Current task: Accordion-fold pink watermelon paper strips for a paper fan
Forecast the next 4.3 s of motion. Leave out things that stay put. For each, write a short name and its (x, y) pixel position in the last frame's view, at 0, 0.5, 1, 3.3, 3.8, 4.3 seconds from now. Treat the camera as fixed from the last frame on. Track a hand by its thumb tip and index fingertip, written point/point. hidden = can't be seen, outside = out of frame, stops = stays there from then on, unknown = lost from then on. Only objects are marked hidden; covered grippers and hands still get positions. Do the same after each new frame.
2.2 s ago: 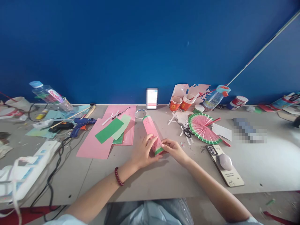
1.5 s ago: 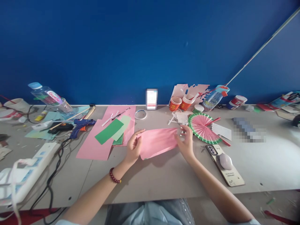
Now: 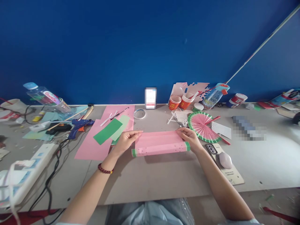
pink watermelon paper with green edges: (160, 143) (160, 136) (156, 170) (147, 156) (154, 142) (154, 145)
left hand: (141, 135)/(143, 133) (138, 139)/(138, 141) (152, 154)/(153, 157) (143, 141)/(143, 147) (144, 135)/(149, 134) (154, 160)/(160, 154)
right hand: (177, 132)/(176, 132) (179, 137)/(179, 136) (169, 147)/(167, 147) (166, 144)/(165, 135) (167, 143)/(165, 141) (172, 131)/(169, 132)

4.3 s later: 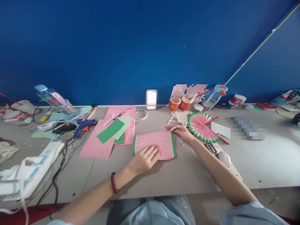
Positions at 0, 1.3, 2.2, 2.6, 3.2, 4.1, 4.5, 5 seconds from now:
pink watermelon paper with green edges: (155, 144) (157, 149) (155, 144) (156, 145) (157, 143) (157, 145) (158, 145) (158, 149)
left hand: (155, 157)/(161, 152) (157, 151)/(154, 136) (155, 149)/(153, 134) (155, 149)/(154, 134) (156, 158)/(159, 149) (149, 146)/(153, 144) (152, 149)/(157, 145) (146, 140)/(145, 131)
right hand: (172, 130)/(169, 131) (160, 149)/(157, 137) (159, 145)/(156, 134) unknown

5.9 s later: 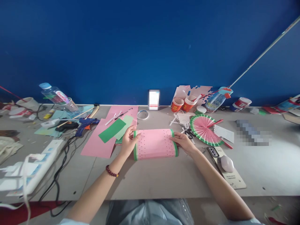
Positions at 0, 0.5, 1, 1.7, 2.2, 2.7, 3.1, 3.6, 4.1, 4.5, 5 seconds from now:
pink watermelon paper with green edges: (156, 144) (157, 137) (157, 140) (159, 144) (160, 144) (160, 142) (159, 145) (160, 143) (159, 145) (161, 141) (159, 141)
left hand: (140, 133)/(137, 127) (141, 134)/(146, 133) (141, 135)/(144, 135) (139, 134)/(141, 139) (142, 136)/(145, 130) (141, 136)/(142, 139) (142, 136)/(140, 142) (142, 138)/(144, 138) unknown
right hand: (170, 138)/(169, 135) (174, 134)/(174, 132) (174, 136)/(173, 137) (176, 140)/(171, 129) (176, 134)/(173, 133) (176, 135)/(175, 135) (175, 135)/(176, 139) (177, 135)/(174, 136) (175, 137)/(176, 139) stops

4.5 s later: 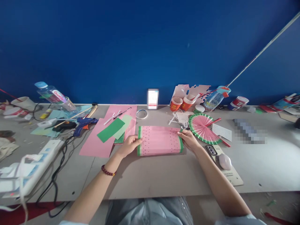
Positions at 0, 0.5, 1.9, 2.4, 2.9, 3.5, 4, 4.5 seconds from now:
pink watermelon paper with green edges: (160, 141) (159, 140) (159, 132) (158, 129) (159, 128) (158, 130) (161, 121) (158, 132)
right hand: (177, 134)/(176, 135) (175, 134)/(176, 137) (175, 131)/(182, 138) (172, 134)/(176, 138) (175, 133)/(175, 137) (176, 132)/(178, 136) (177, 131)/(175, 131) (177, 134)/(170, 129)

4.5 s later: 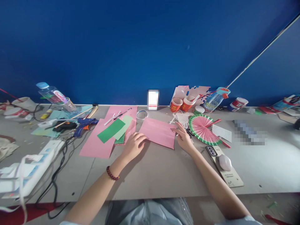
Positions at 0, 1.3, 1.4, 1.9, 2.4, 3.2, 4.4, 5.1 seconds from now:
pink watermelon paper with green edges: (158, 133) (155, 134) (154, 134) (154, 134) (164, 130) (156, 147) (150, 161) (151, 159)
left hand: (143, 141)/(148, 138) (166, 149)/(167, 151) (167, 148)/(168, 150) (167, 146)/(168, 148) (162, 139)/(162, 137) (140, 137)/(144, 133) (158, 135)/(160, 136) (159, 135)/(161, 137)
right hand: (177, 135)/(170, 130) (173, 146)/(171, 147) (172, 147)/(170, 147) (175, 146)/(173, 147) (168, 147)/(167, 150) (171, 129)/(170, 125) (163, 138)/(161, 138) (164, 138)/(161, 136)

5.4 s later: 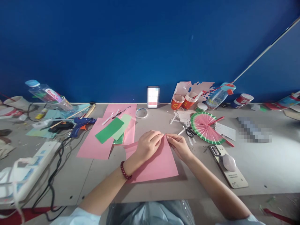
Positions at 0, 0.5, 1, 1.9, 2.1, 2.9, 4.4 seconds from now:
pink watermelon paper with green edges: (153, 160) (153, 160) (155, 163) (155, 165) (154, 166) (153, 167) (150, 163)
left hand: (160, 137)/(164, 137) (160, 139)/(166, 137) (162, 141)/(167, 139) (161, 138)/(165, 143) (162, 137)/(162, 144) stops
right hand: (167, 137)/(163, 136) (168, 137)/(164, 136) (168, 136)/(166, 138) (167, 136)/(167, 139) (166, 136)/(165, 140) (166, 140)/(166, 143) (166, 138)/(164, 143)

